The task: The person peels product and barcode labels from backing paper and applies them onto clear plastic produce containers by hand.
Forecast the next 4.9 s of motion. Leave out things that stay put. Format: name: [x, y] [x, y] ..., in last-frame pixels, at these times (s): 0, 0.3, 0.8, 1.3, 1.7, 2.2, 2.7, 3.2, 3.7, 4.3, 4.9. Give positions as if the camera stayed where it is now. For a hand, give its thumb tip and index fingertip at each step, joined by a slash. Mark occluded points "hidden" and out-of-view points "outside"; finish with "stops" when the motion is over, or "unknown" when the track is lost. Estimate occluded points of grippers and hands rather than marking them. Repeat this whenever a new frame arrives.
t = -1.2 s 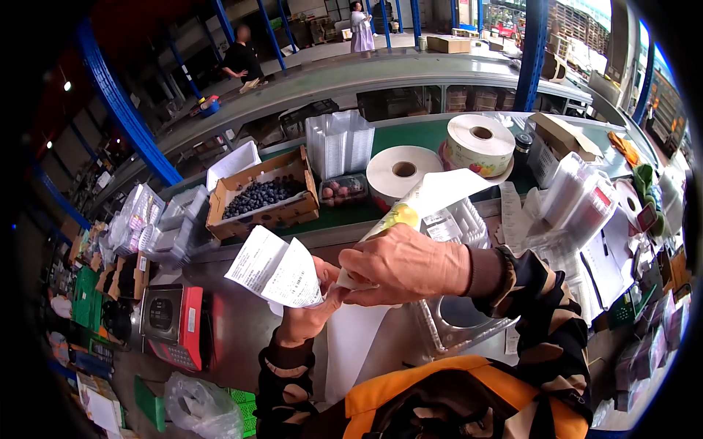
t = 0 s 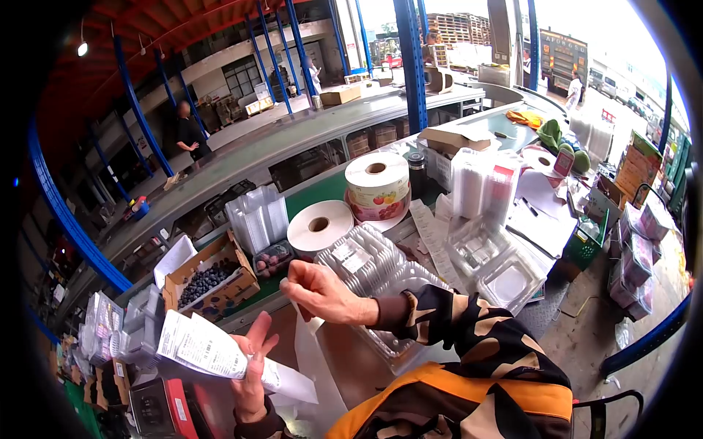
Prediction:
white barcode label strip: [209, 347] [223, 361] [258, 340] [319, 362] [377, 366] [370, 377] [318, 337] [279, 365] [275, 372] [372, 356] [375, 346]
tomato product label: [304, 307] [297, 327] [375, 285] [400, 307] [401, 305] [400, 307] [402, 305] [399, 306] [398, 306] [423, 269] hidden
clear plastic clamshell container: [384, 288] [384, 288] [384, 288] [384, 288] [384, 288] [384, 288] [384, 288] [384, 288] [381, 289] [380, 275] [496, 261]
left hand: [259, 356]/[249, 345] [270, 366]/[258, 359] [303, 353]/[289, 344] [349, 352]/[348, 349] [387, 353]/[380, 348] [379, 357]/[372, 361] [341, 336]/[345, 326] [311, 353]/[305, 349] [311, 358]/[304, 354] [372, 348]/[368, 339] [375, 338]/[374, 330]
right hand: [281, 285]/[292, 292] [329, 290]/[317, 259] [398, 256]/[394, 255] [404, 277]/[401, 274] [415, 270]/[420, 241] [425, 297]/[433, 266] [421, 334]/[398, 329] [416, 337]/[400, 330] [409, 347]/[383, 352] [364, 295]/[340, 285] [535, 284]/[535, 280]

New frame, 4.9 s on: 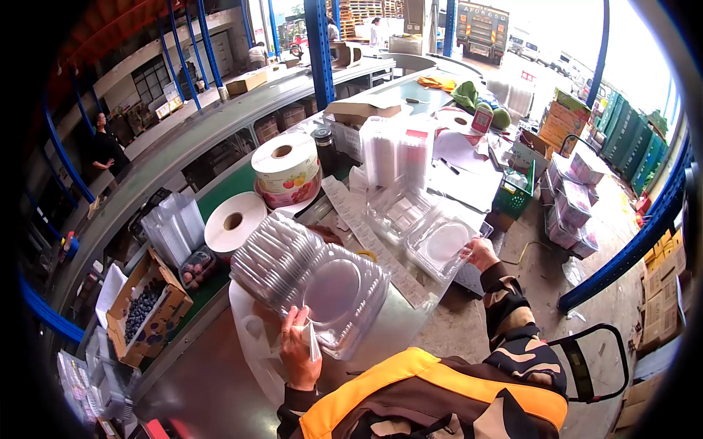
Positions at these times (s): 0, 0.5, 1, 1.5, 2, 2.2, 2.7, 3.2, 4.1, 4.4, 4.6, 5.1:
white barcode label strip: [313, 340] [281, 358] [218, 314] [214, 284] [178, 325] [143, 302] [64, 301] [142, 343] [194, 341] [208, 367] [208, 319] [246, 367]
tomato label strip on backing paper: [253, 335] [253, 335] [294, 207] [297, 178] [167, 198] [152, 251] [178, 337] [231, 339] [254, 349] [254, 298] [260, 336] [299, 369]
left hand: [311, 331]/[308, 324] [292, 334]/[290, 332] [242, 325]/[232, 317] [234, 300]/[234, 294] [206, 308]/[200, 310] [176, 286]/[150, 287] [95, 293]/[89, 300] [170, 337]/[167, 331] [231, 342]/[226, 337] [241, 366]/[237, 369] [244, 333]/[251, 336] [268, 369]/[261, 355]
right hand: [469, 241]/[468, 238] [410, 185]/[410, 182] [315, 184]/[323, 182] [305, 144]/[309, 149] [181, 155]/[186, 171] [120, 212]/[131, 227] [172, 357]/[178, 351] [209, 348]/[209, 343] [278, 342]/[267, 340] [300, 243]/[296, 235] [307, 354]/[296, 353] [339, 384]/[329, 385]

